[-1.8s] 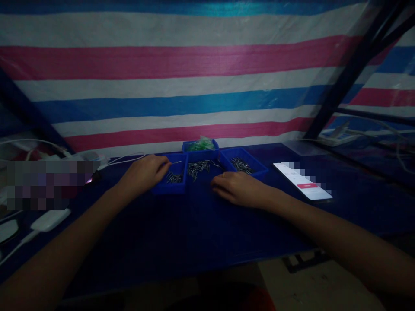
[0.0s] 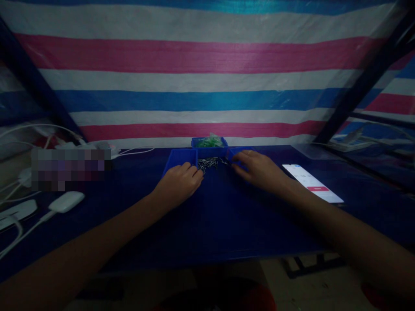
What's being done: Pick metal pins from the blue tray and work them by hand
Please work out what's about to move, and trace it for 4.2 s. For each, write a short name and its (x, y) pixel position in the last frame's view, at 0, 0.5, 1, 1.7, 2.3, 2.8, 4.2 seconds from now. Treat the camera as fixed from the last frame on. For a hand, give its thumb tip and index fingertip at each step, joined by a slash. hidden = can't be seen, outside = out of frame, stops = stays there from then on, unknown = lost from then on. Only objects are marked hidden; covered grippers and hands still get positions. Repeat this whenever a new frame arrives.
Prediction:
thin metal pin: hidden hidden hidden (207, 178) (210, 180) (214, 185) hidden
left hand: (202, 179)/(197, 179) (210, 200)/(207, 198) (211, 191)/(209, 182) (211, 192)/(208, 184) (211, 193)/(211, 185) (211, 198)/(211, 196) (217, 195)/(217, 192)
right hand: (234, 167)/(232, 164) (220, 192)/(214, 181) (218, 194)/(212, 180) (218, 194)/(212, 181) (219, 194)/(213, 182) (220, 193)/(214, 188) (220, 194)/(220, 195)

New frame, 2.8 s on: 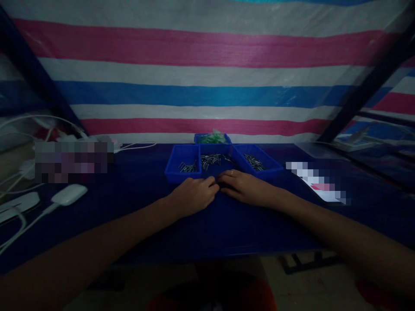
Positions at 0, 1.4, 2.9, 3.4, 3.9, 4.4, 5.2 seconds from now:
right hand: (223, 191)/(217, 185) (223, 191)/(223, 192) (224, 190)/(225, 191) (222, 194)/(225, 194) (224, 193)/(225, 193) (226, 188)/(224, 188) (225, 191)/(226, 192)

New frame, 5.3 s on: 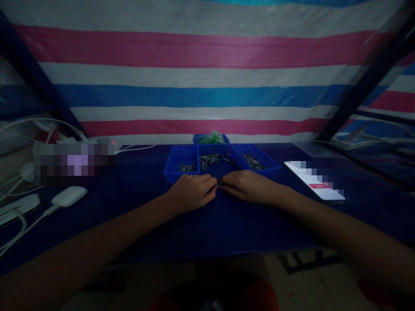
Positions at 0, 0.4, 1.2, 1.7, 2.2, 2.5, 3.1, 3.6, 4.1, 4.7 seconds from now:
right hand: (224, 190)/(224, 191) (225, 189)/(225, 188) (226, 196)/(227, 195) (226, 196)/(228, 195) (224, 191)/(223, 189) (224, 190)/(224, 190) (224, 190)/(225, 190) (226, 187)/(224, 185) (224, 196)/(221, 190) (222, 190)/(216, 178)

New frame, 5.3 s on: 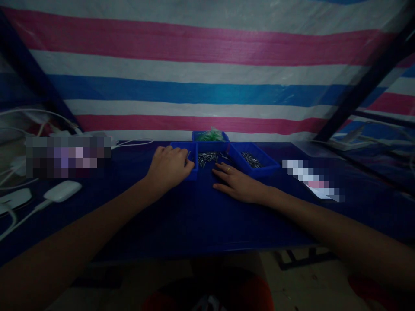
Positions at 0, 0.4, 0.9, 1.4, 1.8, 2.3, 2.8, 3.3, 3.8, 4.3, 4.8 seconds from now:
left hand: (191, 159)/(185, 162) (192, 159)/(185, 161) (196, 162)/(194, 162) (215, 202)/(218, 199) (197, 241)/(225, 226) (191, 240)/(219, 229) (213, 216)/(208, 201) (204, 199)/(197, 204) (206, 198)/(198, 200) stops
right hand: (214, 188)/(211, 171) (211, 182)/(211, 164) (211, 182)/(211, 167) (214, 181)/(213, 167) (215, 182)/(212, 170) (217, 183)/(213, 172) (219, 184)/(216, 178) (218, 185)/(217, 179) (220, 186)/(218, 182) (220, 186)/(216, 180) (221, 189)/(219, 186)

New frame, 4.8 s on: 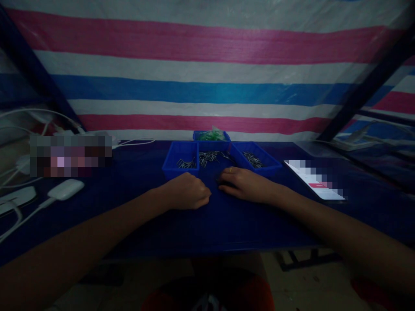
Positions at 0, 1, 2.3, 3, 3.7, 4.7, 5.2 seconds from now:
thin metal pin: (220, 178) (221, 187) (221, 185) (218, 184) (222, 196) (217, 183) (219, 182)
left hand: (208, 196)/(199, 199) (208, 195)/(200, 197) (211, 191)/(205, 192) (216, 190)/(212, 187) (217, 197)/(219, 194) (212, 188)/(205, 189) (214, 185)/(208, 187)

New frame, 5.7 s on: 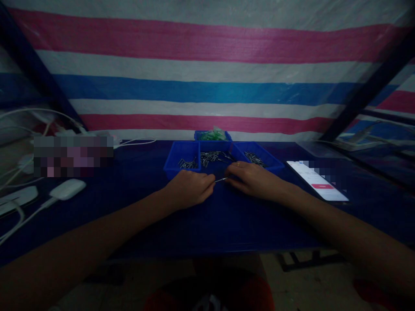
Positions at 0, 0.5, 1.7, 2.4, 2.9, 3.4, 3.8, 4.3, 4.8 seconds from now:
right hand: (228, 180)/(227, 180) (225, 185)/(220, 183) (227, 188)/(227, 190) (229, 181)/(228, 183) (226, 184)/(222, 183) (225, 186)/(219, 181) (225, 184)/(222, 182) (228, 181)/(222, 179) (229, 177)/(225, 174)

